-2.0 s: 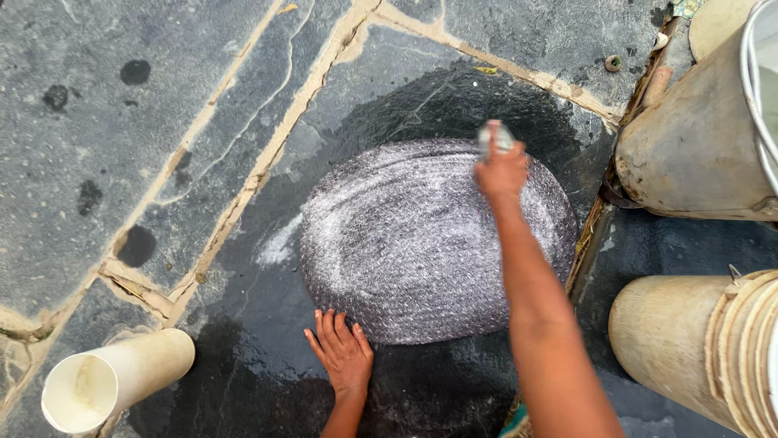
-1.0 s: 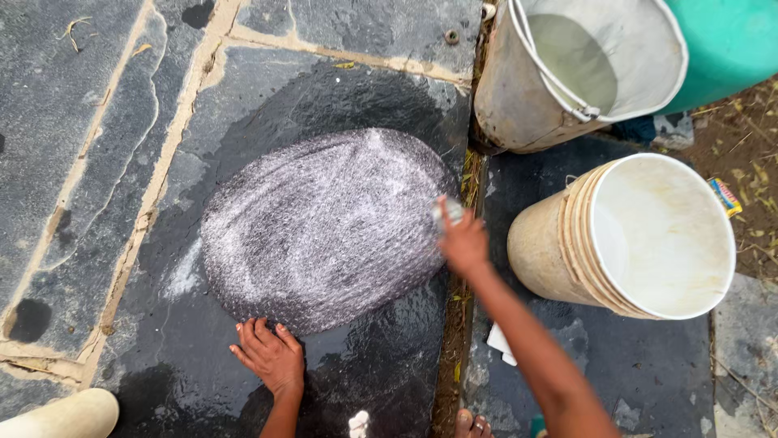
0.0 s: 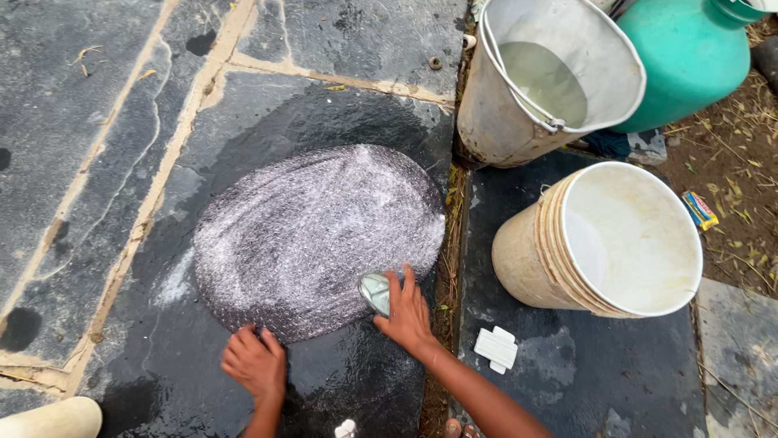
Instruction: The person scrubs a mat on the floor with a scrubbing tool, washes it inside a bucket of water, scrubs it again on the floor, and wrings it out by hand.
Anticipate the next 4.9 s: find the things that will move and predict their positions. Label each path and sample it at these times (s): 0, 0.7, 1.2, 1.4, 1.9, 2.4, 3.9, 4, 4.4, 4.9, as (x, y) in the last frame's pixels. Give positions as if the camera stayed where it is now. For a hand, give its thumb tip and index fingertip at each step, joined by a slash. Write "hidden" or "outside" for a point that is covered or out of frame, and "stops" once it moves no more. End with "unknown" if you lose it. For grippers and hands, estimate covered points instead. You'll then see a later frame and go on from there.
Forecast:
small grey-green scrub brush: (377, 292) (381, 268) (382, 226) (354, 272) (377, 268) (312, 343) (307, 350) (303, 361) (405, 200) (339, 309)
left hand: (263, 332)/(249, 330) (227, 305)/(214, 318) (295, 346)/(261, 352) (285, 331)/(255, 312) (259, 331)/(236, 313) (260, 328)/(239, 310) (258, 336)/(238, 316) stops
right hand: (379, 321)/(389, 271) (378, 290)/(396, 251) (388, 246)/(392, 203) (364, 294)/(368, 265) (388, 278)/(367, 263) (323, 362)/(301, 329) (320, 374)/(300, 344) (320, 381)/(287, 352) (401, 222)/(396, 186) (350, 312)/(335, 312)

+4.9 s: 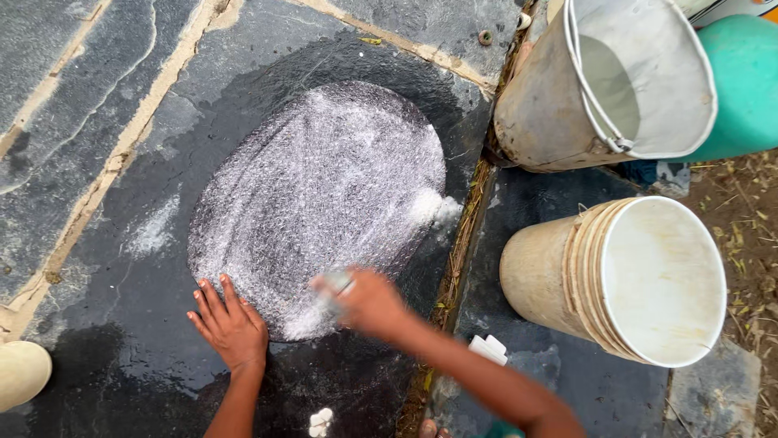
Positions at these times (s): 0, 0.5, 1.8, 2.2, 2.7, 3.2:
oval dark speckled mat: (316, 209) (316, 209) (322, 215) (308, 246) stops
small grey-green scrub brush: (334, 290) (407, 209) (385, 247) (356, 290) (425, 230) (333, 285)
left hand: (241, 300)/(222, 275) (241, 297)/(223, 273) (370, 290)/(374, 272) (322, 341)/(318, 332) (330, 326)/(274, 278) (330, 329)/(272, 279)
right hand: (346, 296)/(329, 291) (399, 233)/(396, 188) (377, 274)/(384, 225) (364, 317)/(347, 271) (418, 251)/(415, 229) (336, 290)/(321, 281)

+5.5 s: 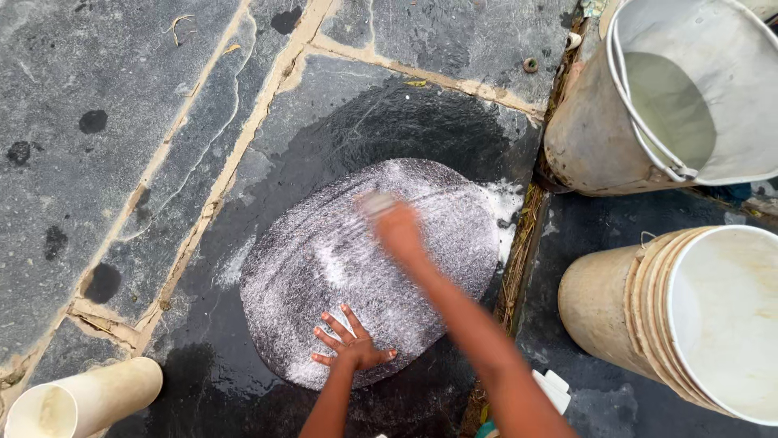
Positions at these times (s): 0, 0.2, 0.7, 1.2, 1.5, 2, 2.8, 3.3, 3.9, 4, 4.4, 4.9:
small grey-green scrub brush: (379, 207) (464, 170) (259, 261) (383, 168) (280, 240) (427, 214) (421, 307) (505, 256) (432, 311) (453, 281) (430, 300) (489, 271)
right hand: (379, 211)/(372, 195) (445, 184)/(460, 159) (280, 275)/(248, 258) (371, 180)/(389, 162) (299, 254)/(267, 239) (419, 233)/(413, 211) (427, 308)/(424, 305) (490, 278)/(491, 245) (435, 332)/(417, 305) (450, 300)/(437, 274) (432, 315)/(418, 288) (474, 291)/(481, 257)

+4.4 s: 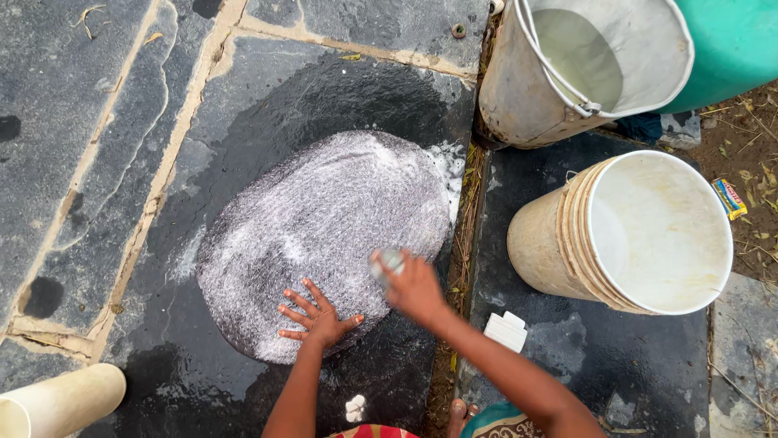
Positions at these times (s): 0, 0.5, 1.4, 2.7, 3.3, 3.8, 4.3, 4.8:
oval dark speckled mat: (323, 246) (323, 246) (323, 246) (323, 246) (315, 241) (348, 269) (340, 273) (344, 277)
small grey-green scrub brush: (389, 265) (439, 229) (541, 321) (569, 348) stops
stained white ribbed plastic bucket: (621, 234) (621, 234) (621, 234) (607, 246) (586, 265) stops
left hand: (363, 317)/(305, 283) (364, 318)/(306, 282) (365, 337)/(339, 298) (351, 323)/(348, 302) (313, 288)/(314, 302) (330, 279)/(339, 304) (315, 278)/(260, 273) (324, 270)/(290, 265)
right hand: (394, 281)/(376, 257) (430, 252)/(431, 219) (535, 338)/(550, 297) (557, 270)/(574, 290) (526, 301)/(542, 292) (405, 306)/(416, 255) (413, 285)/(427, 260) (374, 244)/(398, 230)

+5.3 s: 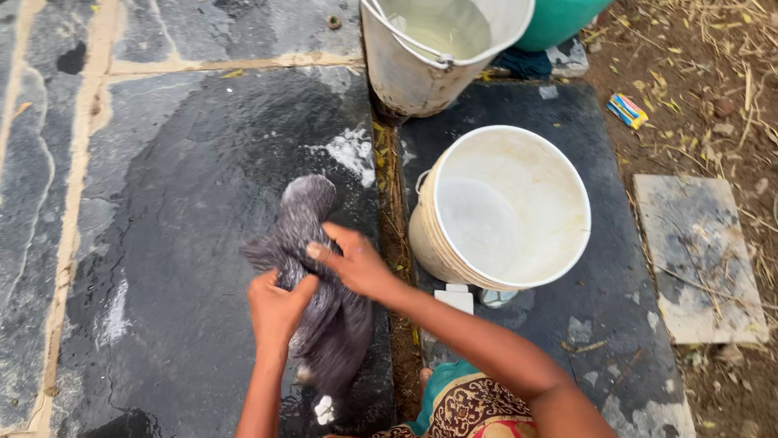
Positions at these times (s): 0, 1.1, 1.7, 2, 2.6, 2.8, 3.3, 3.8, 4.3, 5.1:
oval dark speckled mat: (314, 282) (484, 216) (494, 222) (481, 226) (471, 218) (472, 217) (479, 221) (479, 219) (488, 210) (463, 217)
left hand: (309, 276)/(302, 289) (527, 277)/(488, 277) (515, 267)/(495, 278) (509, 268)/(491, 279) (512, 262)/(495, 275) (511, 262)/(494, 274) (509, 263)/(491, 277) (506, 264)/(491, 273) stops
right hand: (310, 248)/(320, 227) (502, 207)/(516, 211) (471, 251)/(445, 227) (480, 248)/(461, 230) (462, 231)/(454, 210) (488, 236)/(486, 212) (478, 241)/(445, 218) (457, 256)/(434, 236) (461, 248)/(456, 231) (482, 231)/(481, 230)

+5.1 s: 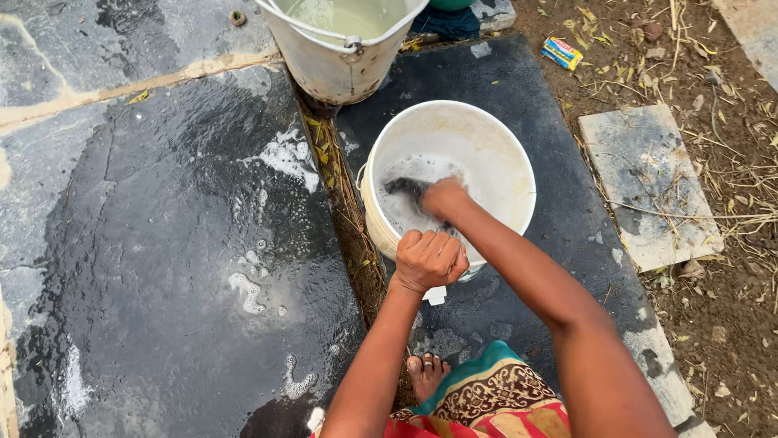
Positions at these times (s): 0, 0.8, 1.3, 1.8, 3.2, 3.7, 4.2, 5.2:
oval dark speckled mat: (416, 195) (430, 192) (426, 202) (427, 193) (437, 197) (429, 209) (444, 198) (430, 201)
right hand: (436, 207)/(436, 205) (425, 181)/(430, 161) (433, 205)/(423, 199) (440, 186)/(430, 185) (442, 181)/(439, 162) (416, 236)/(389, 193) (417, 219)/(407, 197) (407, 222)/(405, 212)

